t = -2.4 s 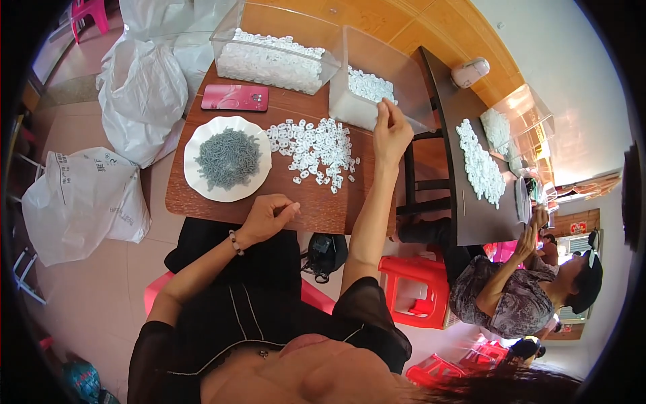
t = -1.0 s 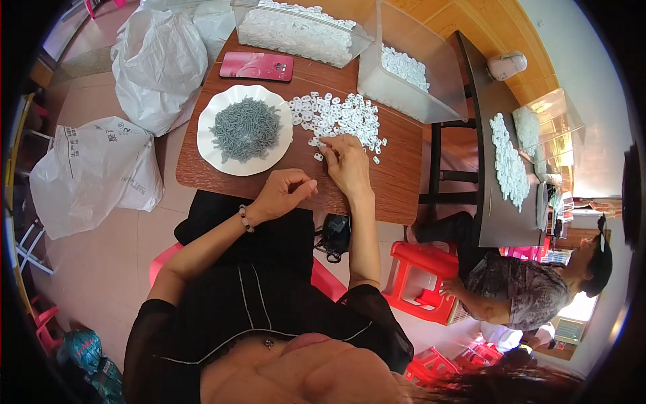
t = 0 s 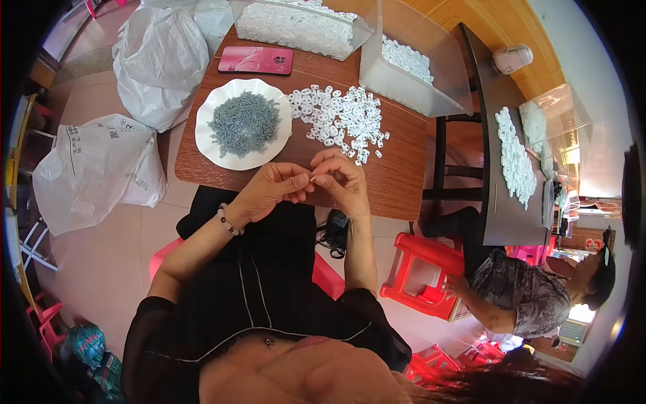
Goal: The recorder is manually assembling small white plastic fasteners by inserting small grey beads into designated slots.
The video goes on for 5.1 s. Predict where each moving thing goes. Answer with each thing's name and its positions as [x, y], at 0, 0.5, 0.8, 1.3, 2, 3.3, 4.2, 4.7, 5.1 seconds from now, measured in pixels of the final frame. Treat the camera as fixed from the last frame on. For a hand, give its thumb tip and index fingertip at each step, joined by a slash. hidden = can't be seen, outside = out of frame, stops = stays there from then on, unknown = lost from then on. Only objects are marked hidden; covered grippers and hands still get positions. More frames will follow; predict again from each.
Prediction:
small white plastic fastener half: [312, 179] [304, 179] [300, 165] [301, 166] [290, 160] [289, 164] [300, 158] [300, 163] [301, 164]
left hand: [303, 173]/[310, 180] [297, 177]/[304, 179] [296, 166]/[301, 165] [294, 167]/[298, 165] [252, 129]/[248, 126] [237, 112]/[237, 113] [290, 158]/[289, 168] stops
right hand: [315, 177]/[316, 172] [307, 180]/[305, 175] [305, 168]/[305, 162] [304, 167]/[305, 168] [294, 164]/[297, 165] [291, 166]/[294, 169] [305, 156]/[303, 160] [305, 162]/[303, 165] [305, 163]/[303, 165]

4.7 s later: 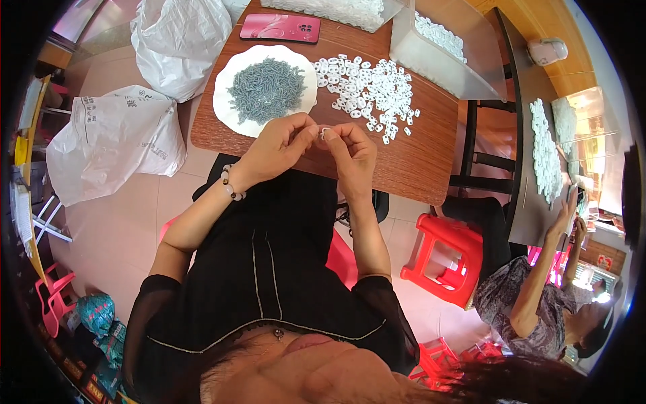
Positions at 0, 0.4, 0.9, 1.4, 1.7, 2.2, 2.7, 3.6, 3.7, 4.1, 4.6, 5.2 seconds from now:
small white plastic fastener half: [324, 132] [325, 133] [322, 130] [329, 128] [328, 128] [324, 127] [356, 125] [387, 126] [379, 125] [360, 127] [351, 129] [350, 128]
small white plastic fastener half: hidden hidden hidden hidden hidden hidden hidden [346, 124] [339, 124] [329, 122] [334, 136] [331, 142]
left hand: [315, 133]/[312, 141] [317, 130]/[312, 140] [317, 132]/[313, 138] [320, 124]/[321, 134] [312, 120]/[322, 131] [319, 129]/[322, 132] [338, 126]/[340, 128] [344, 122]/[345, 125] [334, 117]/[340, 125] [324, 121]/[332, 114] [329, 133]/[334, 127] [330, 142]/[337, 142]
right hand: [329, 132]/[327, 135] [329, 133]/[327, 135] [326, 135]/[324, 134] [334, 128]/[330, 131] [333, 127]/[328, 130] [330, 130]/[327, 133] [363, 125]/[356, 127] [396, 128]/[391, 128] [389, 128]/[383, 128] [369, 129]/[362, 129] [360, 129]/[351, 131] [360, 129]/[352, 130]

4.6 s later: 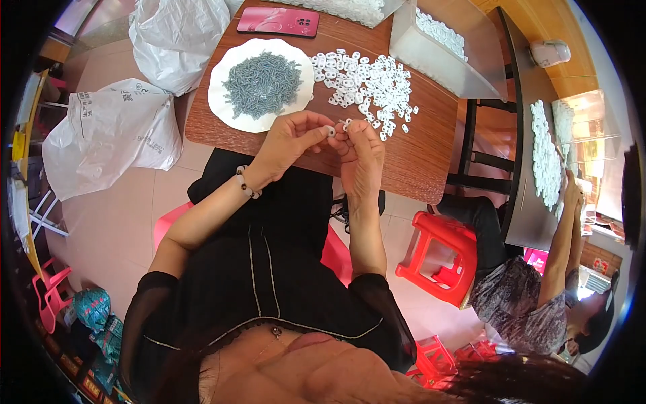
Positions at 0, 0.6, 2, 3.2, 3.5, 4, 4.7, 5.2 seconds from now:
small white plastic fastener half: [347, 124] [347, 124] [336, 126] [330, 130] [329, 130] [327, 129] [330, 143] [333, 146]
small white plastic fastener half: [330, 131] [327, 138] [319, 129] [317, 125] [317, 125] [316, 124] [325, 137] [330, 142]
left hand: [325, 128]/[330, 123] [326, 138]/[333, 137] [312, 132]/[318, 121] [308, 124]/[317, 119] [308, 124]/[316, 119] [307, 124]/[314, 119] [317, 134]/[325, 129] [321, 137]/[327, 138]
right hand: [357, 125]/[347, 126] [357, 125]/[348, 126] [346, 124]/[337, 128] [335, 129]/[332, 131] [335, 129]/[332, 132] [333, 128]/[330, 131] [328, 145]/[329, 122] [330, 159]/[328, 124]

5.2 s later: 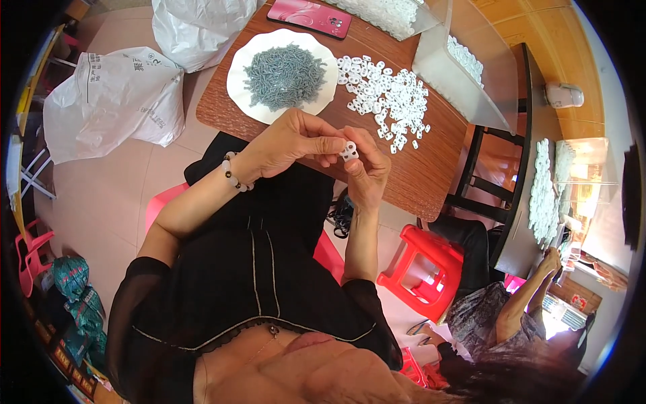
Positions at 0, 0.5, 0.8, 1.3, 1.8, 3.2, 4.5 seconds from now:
small white plastic fastener half: [350, 153] [351, 153] [350, 154] [348, 158] [349, 159] [374, 141] hidden
small white plastic fastener half: [347, 148] [348, 149] [348, 150] [348, 155] [349, 157] [373, 140] hidden
left hand: [340, 142]/[345, 144] [340, 143]/[344, 149] [342, 144]/[343, 151] [343, 152]/[341, 159] [343, 155]/[341, 162] [364, 135]/[367, 146] [332, 143]/[334, 157]
right hand: [346, 165]/[347, 130] [347, 165]/[345, 134] [345, 165]/[343, 134] [345, 166]/[333, 139] [343, 167]/[333, 143] [385, 148]/[368, 121] [401, 107]/[401, 104]

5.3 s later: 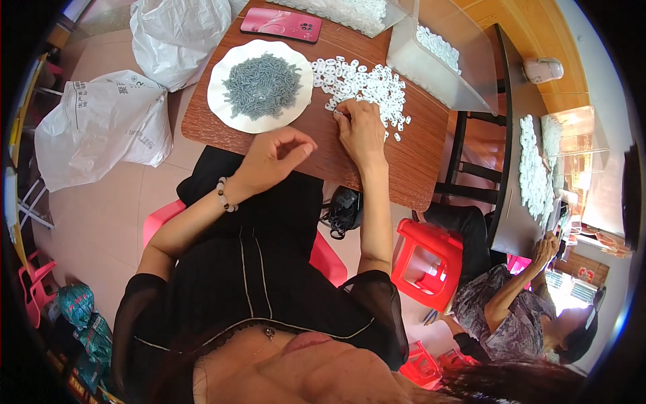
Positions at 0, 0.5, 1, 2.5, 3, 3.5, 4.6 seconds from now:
small white plastic fastener half: hidden [340, 115] [328, 104] [290, 107] [319, 133] [326, 142] [322, 152]
left hand: [308, 149]/[312, 148] [264, 98]/[262, 92] [270, 86]/[269, 88] [286, 108]/[285, 106] [310, 125]/[308, 129] [316, 136]/[317, 139] [314, 143]/[311, 147]
right hand: [342, 115]/[344, 111] [343, 117]/[347, 115] [324, 106]/[327, 101] [292, 114]/[295, 111] [322, 136]/[323, 126] [330, 143]/[326, 140] [325, 154]/[325, 156]

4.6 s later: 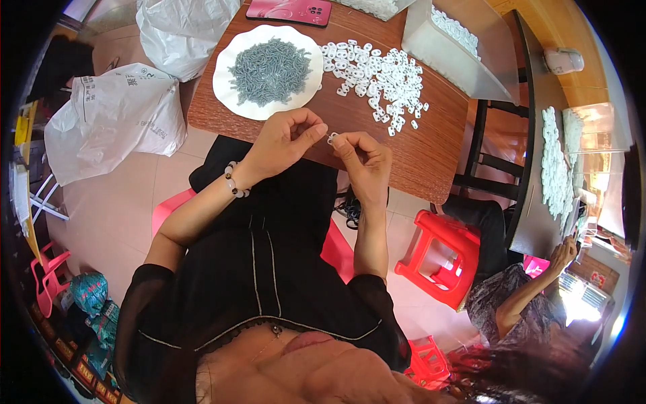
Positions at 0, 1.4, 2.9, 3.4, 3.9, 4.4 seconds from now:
small white plastic fastener half: [333, 138] [327, 137] [331, 134] [375, 133] [391, 139] hidden
left hand: [324, 129]/[321, 133] [323, 131]/[321, 135] [324, 130]/[323, 134] [336, 105]/[339, 98] [371, 94]/[376, 81] [354, 109]/[361, 98]
right hand: [336, 141]/[336, 143] [331, 138]/[331, 140] [335, 134]/[332, 141] [377, 134]/[372, 137] [394, 141]/[389, 143] unknown

